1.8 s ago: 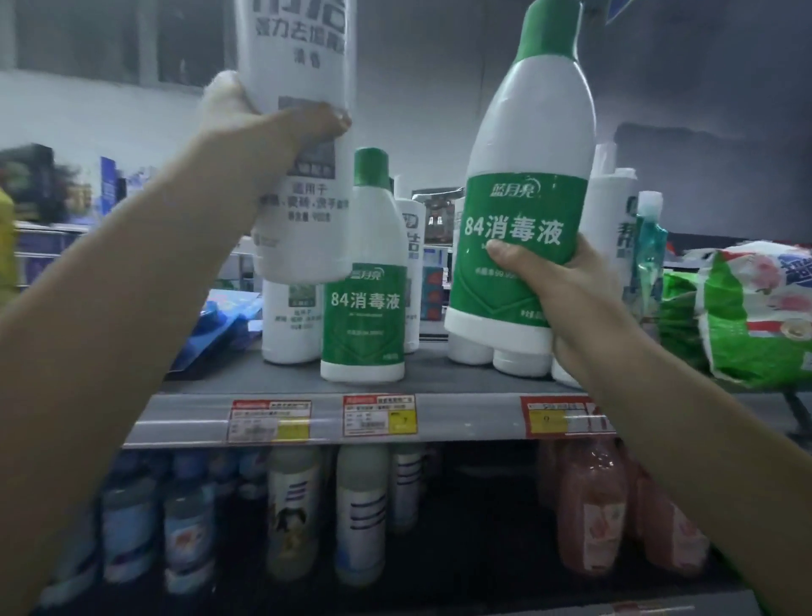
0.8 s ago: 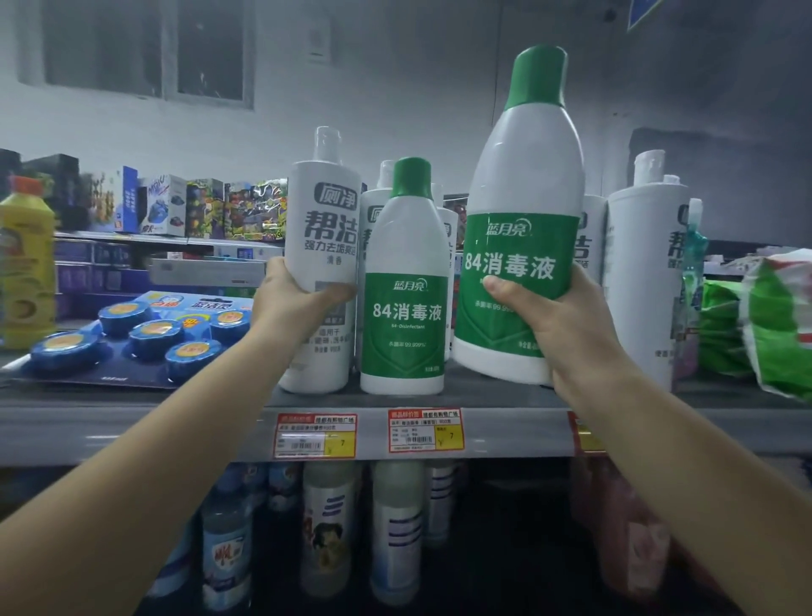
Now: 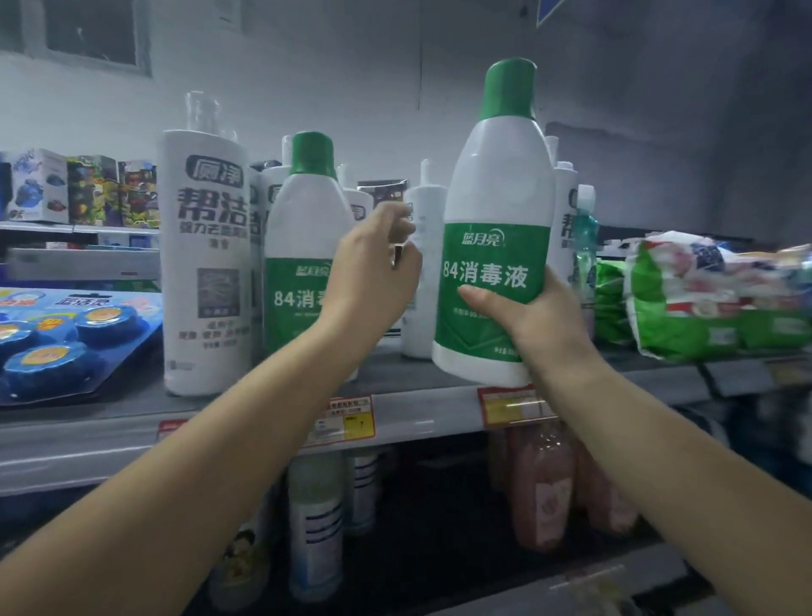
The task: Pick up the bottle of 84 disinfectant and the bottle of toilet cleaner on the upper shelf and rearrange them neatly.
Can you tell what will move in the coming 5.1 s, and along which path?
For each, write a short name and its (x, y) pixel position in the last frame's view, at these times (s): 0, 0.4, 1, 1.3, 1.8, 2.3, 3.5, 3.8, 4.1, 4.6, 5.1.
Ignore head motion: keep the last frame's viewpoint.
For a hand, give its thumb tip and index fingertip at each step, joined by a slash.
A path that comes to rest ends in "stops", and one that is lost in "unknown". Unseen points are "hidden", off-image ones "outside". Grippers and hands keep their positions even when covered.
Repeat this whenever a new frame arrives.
large green-capped 84 disinfectant bottle: (496, 235) (702, 252) (802, 265) outside (732, 232) (635, 244) (616, 267) (600, 272) (603, 274) (615, 279) (612, 266)
white toilet cleaner bottle: (562, 241) (562, 241) (575, 262) (586, 232) (473, 221) (416, 257) (386, 260) (386, 268) stops
white toilet cleaner bottle: (502, 259) (502, 259) (502, 259) (502, 259) (502, 259) (502, 259) (502, 259) (502, 259) (502, 259) (493, 267) (486, 267)
left hand: (409, 240)/(411, 205) (538, 279)/(523, 261) (544, 282)/(498, 256) (582, 257)/(513, 227) (473, 241)/(414, 206) (427, 275)/(364, 240) (420, 268)/(351, 227) (493, 249)/(469, 195) (510, 258)/(488, 212) (524, 284)/(448, 230) (502, 251)/(439, 200)
right hand: (456, 289)/(478, 259) (584, 299)/(600, 265) (637, 311)/(639, 276) (646, 291)/(654, 256) (582, 280)/(592, 244) (531, 290)/(537, 258) (541, 300)/(553, 275) (535, 315)/(551, 282) (545, 309)/(560, 273) (574, 315)/(570, 277) (578, 273)/(603, 249)

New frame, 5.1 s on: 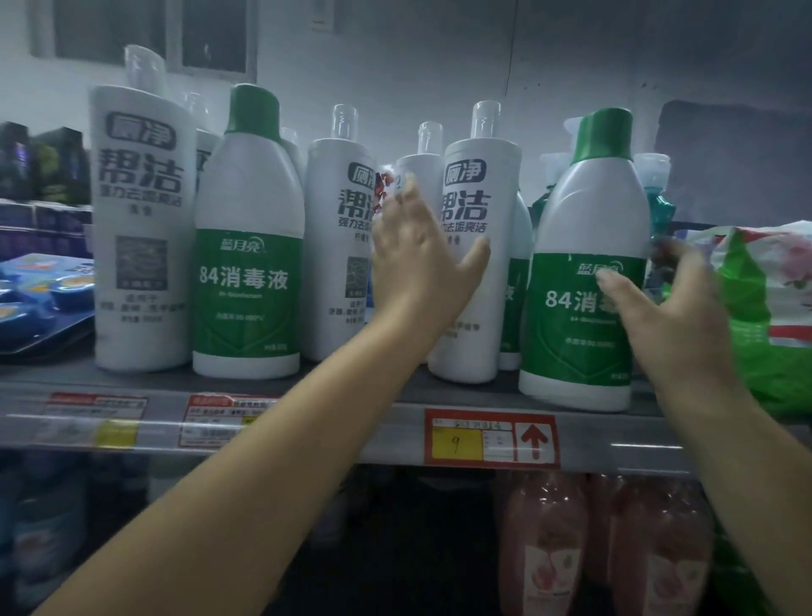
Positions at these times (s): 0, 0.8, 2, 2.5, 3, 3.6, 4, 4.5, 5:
small green-capped 84 disinfectant bottle: (249, 239) (277, 206) (592, 166) (568, 161) (504, 177) (469, 201) (463, 234) (427, 233) (478, 226)
white toilet cleaner bottle: (475, 257) (475, 257) (474, 255) (450, 218) (299, 207) (252, 233) (254, 235) (265, 233) (261, 236)
left hand: (484, 233)/(403, 165) (333, 231)/(227, 133) (510, 242)/(452, 224) (487, 213)/(427, 183) (336, 194)/(262, 156) (290, 215)/(219, 189) (295, 220)/(213, 178) (306, 228)/(209, 159) (422, 266)/(402, 224)
right hand: (590, 266)/(643, 236) (417, 258)/(449, 197) (518, 289)/(558, 235) (497, 277)/(536, 223) (437, 280)/(479, 229) (417, 295)/(446, 253) (418, 313)/(440, 276) (388, 313)/(407, 276) (432, 306)/(463, 263)

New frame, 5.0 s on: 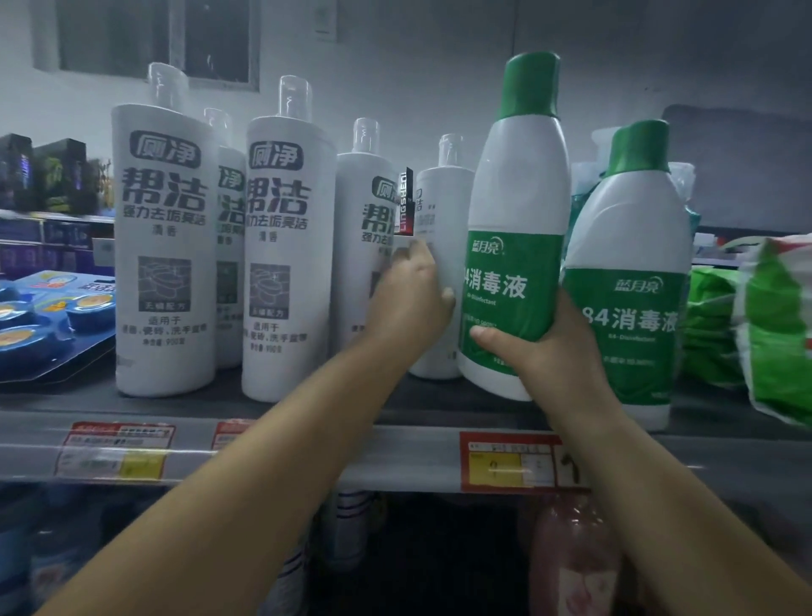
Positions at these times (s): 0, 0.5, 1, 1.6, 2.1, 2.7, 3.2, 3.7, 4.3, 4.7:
small green-capped 84 disinfectant bottle: (514, 241) (515, 258) (527, 251) (499, 274) (497, 276) (508, 271) stops
white toilet cleaner bottle: (287, 254) (287, 254) (287, 254) (287, 254) (287, 254) (287, 254) (287, 254) (287, 254) (291, 253) (262, 250)
white toilet cleaner bottle: (440, 260) (437, 261) (447, 258) (423, 260) (427, 266) (427, 265) (430, 238) (362, 194) (385, 235) (376, 254)
left hand: (451, 281)/(429, 238) (463, 263)/(425, 255) (480, 253)/(438, 229) (456, 259)/(430, 237) (468, 260)/(422, 241) (465, 261)/(419, 241) (459, 241)/(433, 218) (243, 166)/(227, 142) (332, 293)/(249, 229) (302, 290)/(201, 217)
right hand: (467, 325)/(496, 279) (471, 338)/(501, 291) (482, 335)/(526, 291) (461, 345)/(505, 305) (461, 342)/(544, 265) (505, 337)/(501, 248) (397, 319)/(431, 257) (303, 277)/(371, 221) (331, 301)/(392, 248) (325, 313)/(387, 260)

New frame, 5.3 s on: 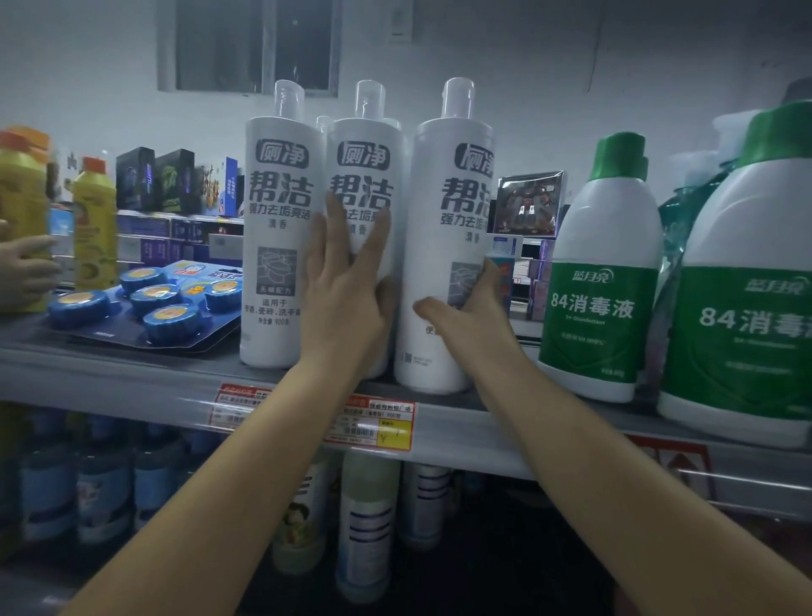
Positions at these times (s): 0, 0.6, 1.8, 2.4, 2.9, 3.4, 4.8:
large green-capped 84 disinfectant bottle: (749, 279) (749, 279) (748, 281) (763, 281) (749, 281) (654, 277) (613, 273)
small green-capped 84 disinfectant bottle: (603, 269) (603, 269) (607, 272) (566, 265) (541, 264) stops
left hand: (388, 275)/(380, 205) (408, 270)/(408, 213) (651, 280)/(564, 252) (606, 272)/(524, 240) (580, 271)/(496, 244) (568, 272)/(500, 250) (536, 256)/(513, 225)
right hand: (411, 300)/(461, 253) (404, 324)/(454, 253) (711, 322)/outside (721, 329)/(788, 292) (705, 329)/(769, 294) (622, 320)/(674, 290) (554, 344)/(660, 238)

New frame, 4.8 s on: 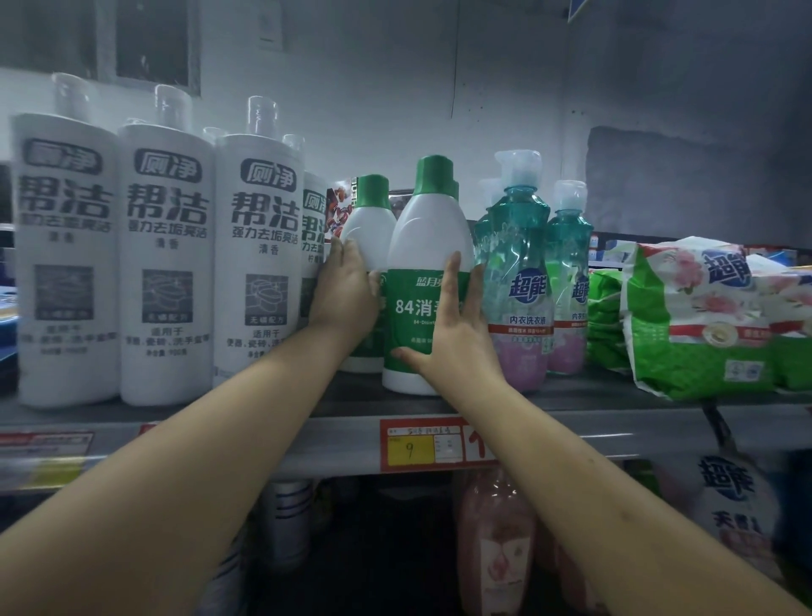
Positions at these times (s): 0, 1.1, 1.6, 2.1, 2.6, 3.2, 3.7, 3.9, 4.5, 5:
large green-capped 84 disinfectant bottle: (429, 279) (413, 275) (396, 272) (389, 274) (387, 276) (399, 275) (439, 281) stops
small green-capped 84 disinfectant bottle: (368, 273) (343, 240) (343, 240) (343, 240) (343, 240) (343, 240) (343, 240) (343, 240) (358, 267) (357, 272)
small green-capped 84 disinfectant bottle: (457, 279) (457, 279) (444, 275) (441, 274) (443, 278) (395, 200) stops
left hand: (372, 266)/(353, 238) (438, 279)/(389, 228) (425, 279)/(371, 222) (420, 278)/(376, 236) (422, 278)/(379, 243) (428, 274)/(395, 249) (442, 300)/(437, 274) (442, 303)/(436, 277) (370, 285)/(352, 252) (387, 308)/(327, 283)
right hand: (385, 346)/(459, 249) (479, 207)/(486, 185) (428, 200)/(461, 175) (415, 195)/(438, 201) (416, 193)/(440, 201) (428, 126)/(432, 156) (419, 188)/(447, 187) (423, 188)/(447, 183) (353, 172)/(357, 107) (355, 201)/(392, 184)

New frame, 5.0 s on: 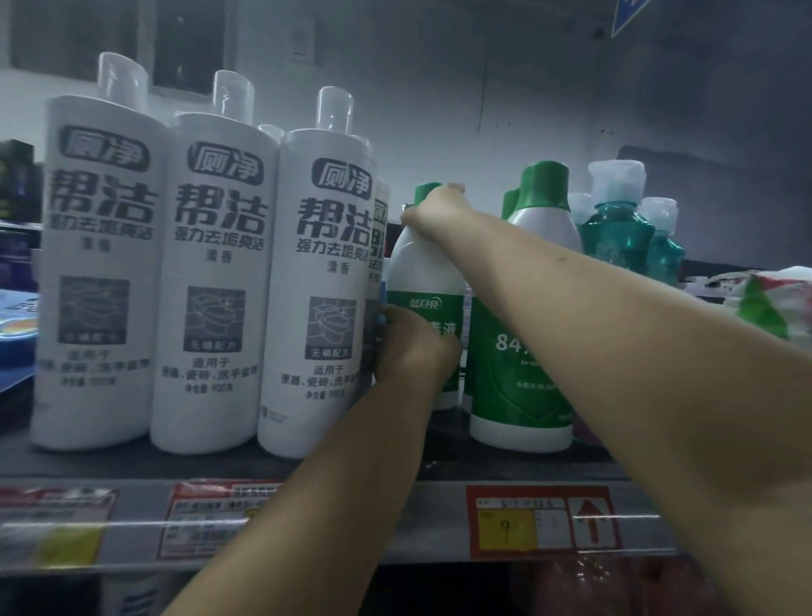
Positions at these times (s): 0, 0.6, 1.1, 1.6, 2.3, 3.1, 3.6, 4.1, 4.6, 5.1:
small green-capped 84 disinfectant bottle: (425, 295) (442, 292) (446, 294) (442, 295) (428, 301) stops
left hand: (449, 336)/(378, 303) (444, 308)/(410, 242) (457, 308)/(411, 236) (451, 313)/(411, 238) (394, 339)/(355, 235) (361, 388)/(283, 278) (249, 344)/(173, 255) (272, 338)/(168, 234) (269, 337)/(167, 240) (258, 326)/(158, 247)
right hand: (416, 213)/(455, 196) (424, 193)/(462, 187) (425, 196)/(455, 179) (419, 195)/(454, 174) (340, 208)/(368, 207) (278, 270)/(305, 261) (292, 195)/(378, 139) (300, 193)/(376, 125) (203, 74)/(231, 70) (202, 105)/(240, 133)

